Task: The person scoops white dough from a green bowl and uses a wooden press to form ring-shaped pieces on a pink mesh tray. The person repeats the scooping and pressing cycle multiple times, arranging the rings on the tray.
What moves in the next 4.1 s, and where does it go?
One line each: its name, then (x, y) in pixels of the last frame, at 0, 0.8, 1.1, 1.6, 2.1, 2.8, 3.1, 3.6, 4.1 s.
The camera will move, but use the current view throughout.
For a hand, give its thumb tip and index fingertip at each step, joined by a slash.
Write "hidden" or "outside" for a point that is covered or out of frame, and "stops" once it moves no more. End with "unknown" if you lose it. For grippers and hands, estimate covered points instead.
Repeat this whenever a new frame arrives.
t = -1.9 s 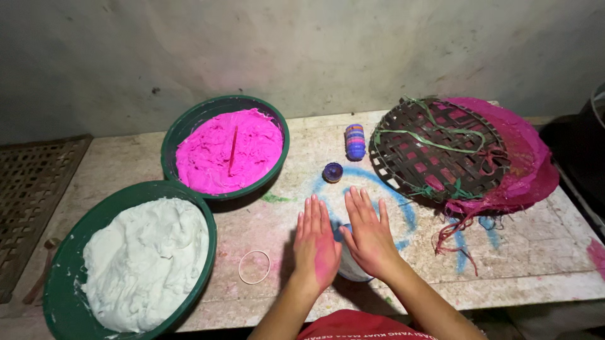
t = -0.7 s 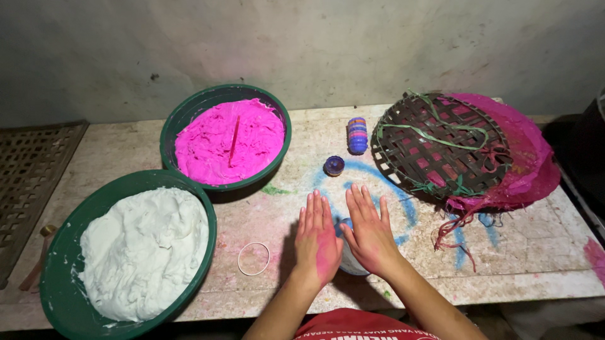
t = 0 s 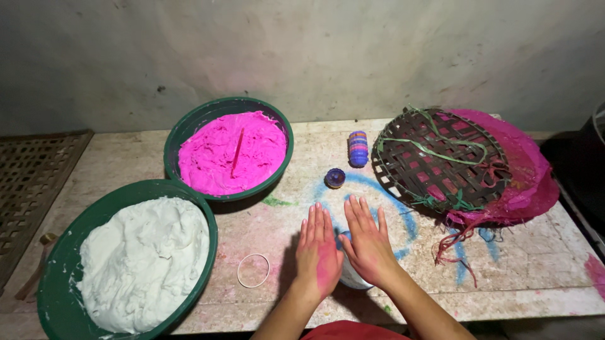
small blue bowl of white powder: (352, 270) (352, 270) (352, 270) (352, 270) (356, 266) (363, 242) hidden hidden hidden
round woven bamboo tray: (441, 161) (441, 161) (441, 161) (441, 161) (441, 161) (442, 176) (372, 242) (355, 250) (354, 252)
left hand: (338, 246)/(324, 210) (337, 243)/(321, 208) (328, 264)/(322, 229) (310, 289)/(308, 263) (337, 281)/(327, 257) (344, 258)/(332, 235) (275, 262)/(271, 252) (335, 281)/(326, 264) (326, 271)/(322, 273)
right hand: (341, 237)/(348, 202) (341, 237)/(348, 202) (348, 253)/(352, 228) (426, 233)/(420, 228) (448, 194)/(429, 199) (492, 251)/(489, 228) (448, 287)/(435, 267) (424, 289)/(411, 273) (422, 287)/(411, 279)

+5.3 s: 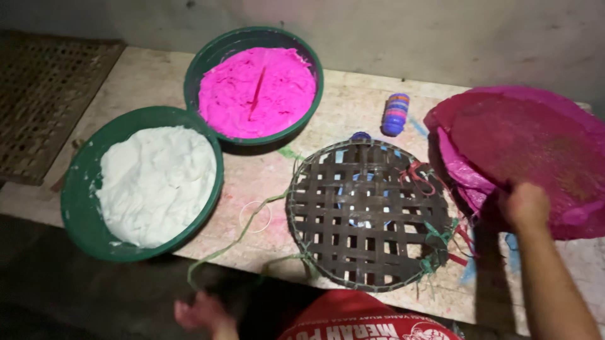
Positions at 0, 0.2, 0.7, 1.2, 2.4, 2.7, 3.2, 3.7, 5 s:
round pink mesh sheet: (520, 151) (515, 144) (476, 124) (386, 201) (378, 168) stops
thin white plastic ring: (254, 217) (254, 217) (254, 217) (245, 222) (341, 225) stops
wooden press base with brass barrel: hidden hidden hidden hidden hidden hidden (83, 147) (83, 147) (50, 243)
left hand: (193, 289)/(185, 291) (253, 247)/(249, 235) (245, 221)/(242, 219) (243, 237)/(242, 234) (187, 237)/(184, 230) (55, 223)/(44, 219) (97, 173)/(71, 149) (97, 162)/(97, 160) (70, 236)/(31, 211)
right hand: (494, 187)/(504, 181) (498, 171)/(519, 172) (512, 128)/(509, 122) (446, 181)/(449, 167) (355, 193)/(355, 172) (264, 182)/(262, 167) (170, 177)/(164, 165) (174, 176)/(170, 166) (36, 260)/(38, 209)

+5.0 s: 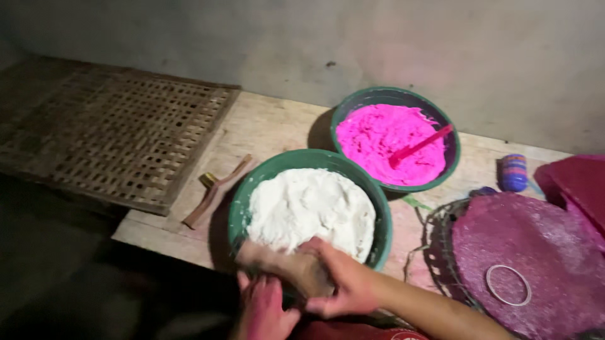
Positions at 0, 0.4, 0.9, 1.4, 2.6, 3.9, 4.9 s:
wooden press base with brass barrel: (293, 286) (354, 308) (360, 286) (198, 303) (150, 279) (187, 276) (230, 239)
wooden press plunger with white piston: (293, 267) (350, 290) (419, 205) (181, 240) (131, 231) (173, 217) (212, 194)
reddish wooden press with brass barrel: (216, 191) (216, 191) (216, 191) (216, 191) (256, 135) stops
thin wooden spatula: hidden hidden hidden hidden (240, 185) (199, 177) (282, 194)
left hand: (306, 279)/(286, 252) (362, 297)/(354, 274) (370, 299)/(390, 269) (212, 292)/(203, 278) (155, 262)/(162, 253) (194, 260)/(194, 251) (241, 241)/(248, 239)
right hand: (311, 306)/(300, 250) (387, 324)/(360, 275) (444, 220)/(395, 187) (283, 167)/(271, 154) (285, 147)/(290, 141) (217, 198)/(211, 175) (299, 207)/(286, 194)

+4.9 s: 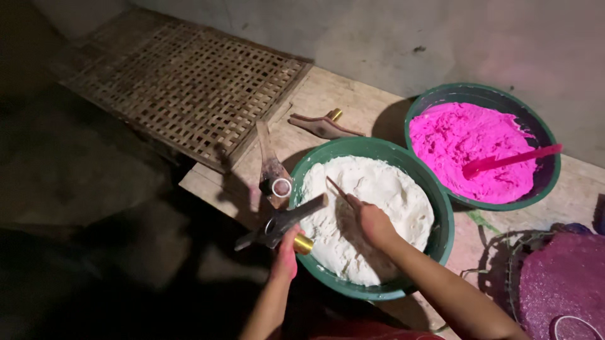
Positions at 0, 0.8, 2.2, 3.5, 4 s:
wooden press base with brass barrel: (282, 225) (314, 208) (358, 198) (329, 169) (388, 233)
wooden press plunger with white piston: (274, 178) (355, 160) (404, 157) (351, 120) (523, 224)
thin wooden spatula: (342, 194) (368, 229) (414, 215) (368, 242) hidden
left hand: (293, 231)/(300, 230) (335, 222)/(323, 187) (374, 204)/(363, 168) (341, 184)/(342, 182) (395, 258)/(411, 224)
right hand: (359, 212)/(348, 195) (408, 246)/(386, 235) (467, 230)/(445, 206) (416, 256)/(401, 235) (527, 240)/(530, 197)

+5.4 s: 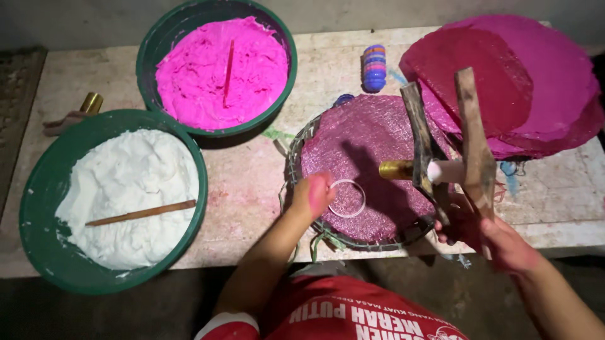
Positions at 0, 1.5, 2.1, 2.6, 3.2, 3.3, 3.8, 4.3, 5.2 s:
round woven bamboo tray: (298, 175) (298, 175) (298, 175) (298, 175) (298, 175) (298, 175) (334, 214) (349, 228) (349, 228)
thin white plastic ring: (346, 198) (324, 176) (324, 176) (324, 176) (334, 142) (332, 132) (329, 146) (333, 135) (324, 157)
wooden press base with brass barrel: (423, 165) (325, 167) (314, 168) (393, 151) (446, 151) (453, 157) (431, 179) (436, 167) (337, 162)
wooden press plunger with white piston: (475, 165) (345, 157) (329, 159) (420, 146) (479, 150) (480, 158) (451, 177) (459, 167) (350, 144)
left hand: (334, 188)/(328, 185) (281, 133)/(294, 130) (274, 124)/(279, 127) (329, 156)/(330, 135) (334, 167)/(326, 118) (329, 150)/(313, 109) (307, 174)/(287, 153) (323, 160)/(328, 145) (275, 100)/(300, 109)
right hand: (487, 220)/(449, 195) (365, 164)/(371, 184) (348, 170)/(353, 178) (448, 167)/(438, 181) (490, 180)/(432, 183) (491, 185)/(428, 187) (450, 199)/(414, 214) (469, 195)/(409, 200) (378, 150)/(377, 183)

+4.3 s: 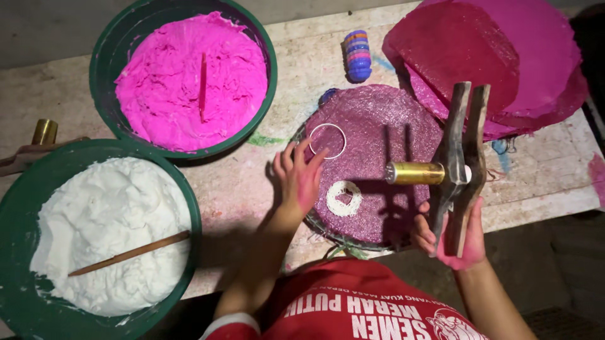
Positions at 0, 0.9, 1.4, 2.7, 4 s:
thin white plastic ring: (327, 141) (323, 170) stops
wooden press base with brass barrel: (448, 172) (341, 177) (322, 171) (359, 118) (390, 174)
wooden press plunger with white piston: (474, 170) (352, 155) (331, 154) (377, 108) (409, 168)
left hand: (321, 171)/(325, 154) (262, 116)/(292, 122) (259, 127)/(275, 136) (314, 155)/(306, 133) (382, 114)/(390, 91)
right hand: (485, 199)/(423, 210) (383, 159)/(383, 190) (349, 159)/(361, 170) (407, 129)/(406, 147) (433, 184)/(419, 207)

